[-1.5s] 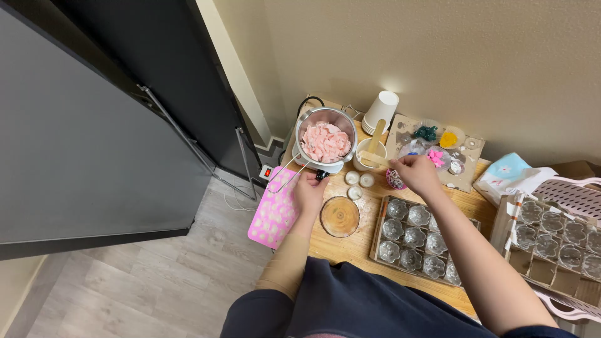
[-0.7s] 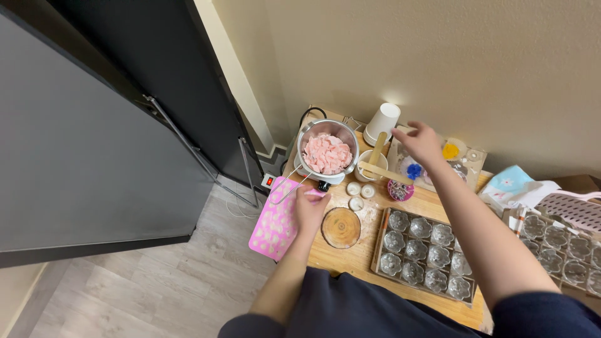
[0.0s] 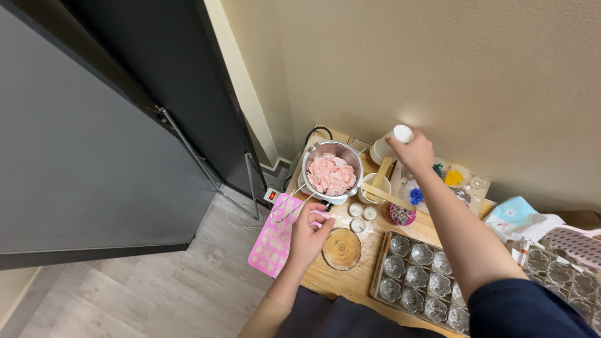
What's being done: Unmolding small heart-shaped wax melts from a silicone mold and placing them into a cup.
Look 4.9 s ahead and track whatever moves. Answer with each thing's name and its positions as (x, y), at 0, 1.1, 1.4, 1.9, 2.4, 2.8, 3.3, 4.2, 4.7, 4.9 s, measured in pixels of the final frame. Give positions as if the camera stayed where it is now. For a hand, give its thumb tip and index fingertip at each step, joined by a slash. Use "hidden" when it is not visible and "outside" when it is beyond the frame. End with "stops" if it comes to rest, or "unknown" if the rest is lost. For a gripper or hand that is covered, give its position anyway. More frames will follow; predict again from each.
stack of white paper cups: (389, 145) (394, 206) (390, 186) (399, 139) (393, 150) (395, 155) (403, 157) (402, 154) (396, 157) (397, 159)
single white paper cup: hidden (439, 203) (473, 202) (510, 253) (510, 261) (502, 257) (503, 257) (442, 153) (441, 155) (439, 161)
left hand: (333, 220)/(325, 209) (399, 218)/(392, 189) (385, 197)/(371, 169) (400, 153)/(396, 119) (394, 170)/(392, 134) (401, 175)/(390, 142) (402, 164)/(397, 138) (406, 167)/(415, 141) (400, 168)/(406, 143) (388, 170)/(401, 147)
right hand: (386, 139)/(405, 137) (460, 204)/(445, 200) (503, 206)/(480, 195) (546, 264)/(515, 247) (544, 272)/(514, 258) (536, 266)/(507, 253) (542, 266)/(509, 250) (475, 154)/(444, 146) (474, 157)/(443, 149) (472, 162)/(443, 155)

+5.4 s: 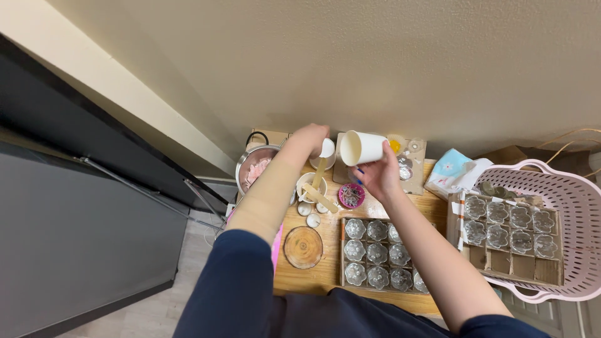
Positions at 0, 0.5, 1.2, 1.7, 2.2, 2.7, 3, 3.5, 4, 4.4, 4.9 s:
pink silicone mold: (276, 244) (276, 244) (276, 244) (276, 244) (276, 244) (276, 244) (248, 263) (225, 280) (212, 320) (257, 325) (332, 299)
single white paper cup: (362, 148) (395, 205) (374, 263) (308, 284) (287, 284) (278, 282) stops
left hand: (311, 155)/(324, 138) (324, 224)/(317, 220) (324, 220)/(308, 196) (324, 291)/(303, 256) (298, 288)/(280, 253) (219, 247)/(210, 242) (221, 242)/(216, 244) (198, 267)/(200, 266) (195, 301)/(201, 295) (246, 303)/(251, 297) (321, 286)/(332, 282)
right hand: (388, 140)/(364, 138) (424, 199)/(394, 188) (389, 235)/(366, 235) (331, 243)/(314, 261) (317, 250)/(312, 249) (322, 253)/(319, 242) (325, 252)/(320, 244) (317, 259)/(308, 256) (280, 280)/(275, 275) (281, 298)/(273, 290) (343, 277)/(337, 279)

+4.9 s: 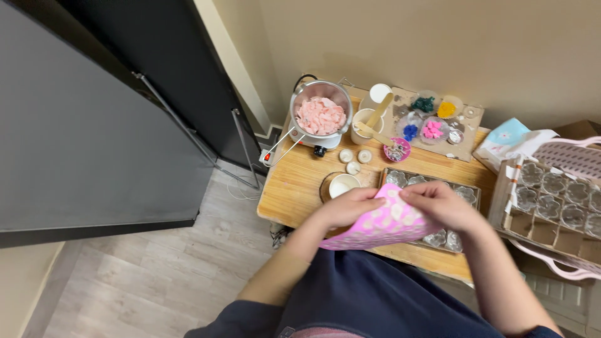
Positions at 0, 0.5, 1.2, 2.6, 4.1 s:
pink silicone mold: (383, 223) (404, 221) (409, 213) (421, 214) (419, 215)
right hand: (406, 195)/(396, 199) (396, 170)/(397, 176) (445, 209)/(438, 212) (393, 215)/(401, 196) (389, 212)/(397, 197)

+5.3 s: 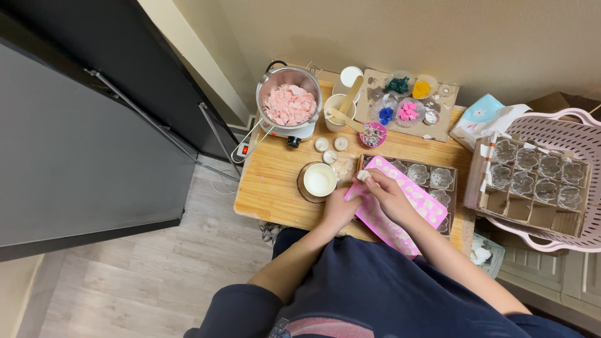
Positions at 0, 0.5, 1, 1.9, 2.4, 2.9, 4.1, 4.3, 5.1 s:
small white wax heart: (362, 176) (343, 177) (324, 178) stops
right hand: (367, 180)/(355, 183) (326, 188)/(329, 180) (365, 181)/(362, 176) (360, 207)/(363, 185) (361, 206)/(366, 188) (364, 203)/(365, 190) (365, 203)/(367, 195) (363, 205)/(366, 195) (359, 200)/(362, 199)

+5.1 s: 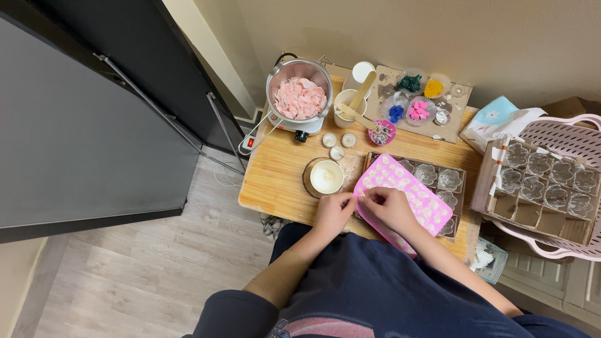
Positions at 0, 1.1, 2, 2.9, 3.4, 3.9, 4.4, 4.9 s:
small white wax heart: (362, 196) (329, 167) hidden hidden hidden hidden hidden hidden
right hand: (362, 199)/(365, 199) (330, 170)/(333, 168) (359, 201)/(355, 191) (360, 201)/(355, 191) (357, 196)/(355, 190) (334, 180)/(330, 176) (371, 174)/(368, 170) (364, 206)/(363, 189)

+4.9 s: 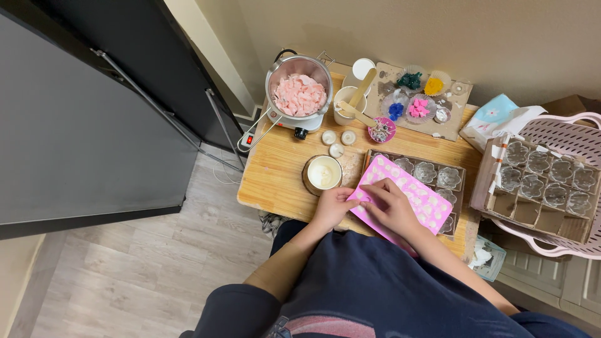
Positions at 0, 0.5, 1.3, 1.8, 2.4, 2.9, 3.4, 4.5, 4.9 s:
small white wax heart: hidden hidden (360, 195) (360, 193) (356, 175) hidden hidden hidden hidden
right hand: (365, 205)/(364, 188) (365, 207)/(361, 191) (359, 203)/(361, 190) (360, 198)/(362, 190) (357, 180)/(359, 175) (342, 173)/(343, 163) (371, 193)/(369, 183) (366, 198)/(367, 184) (366, 197)/(369, 186)

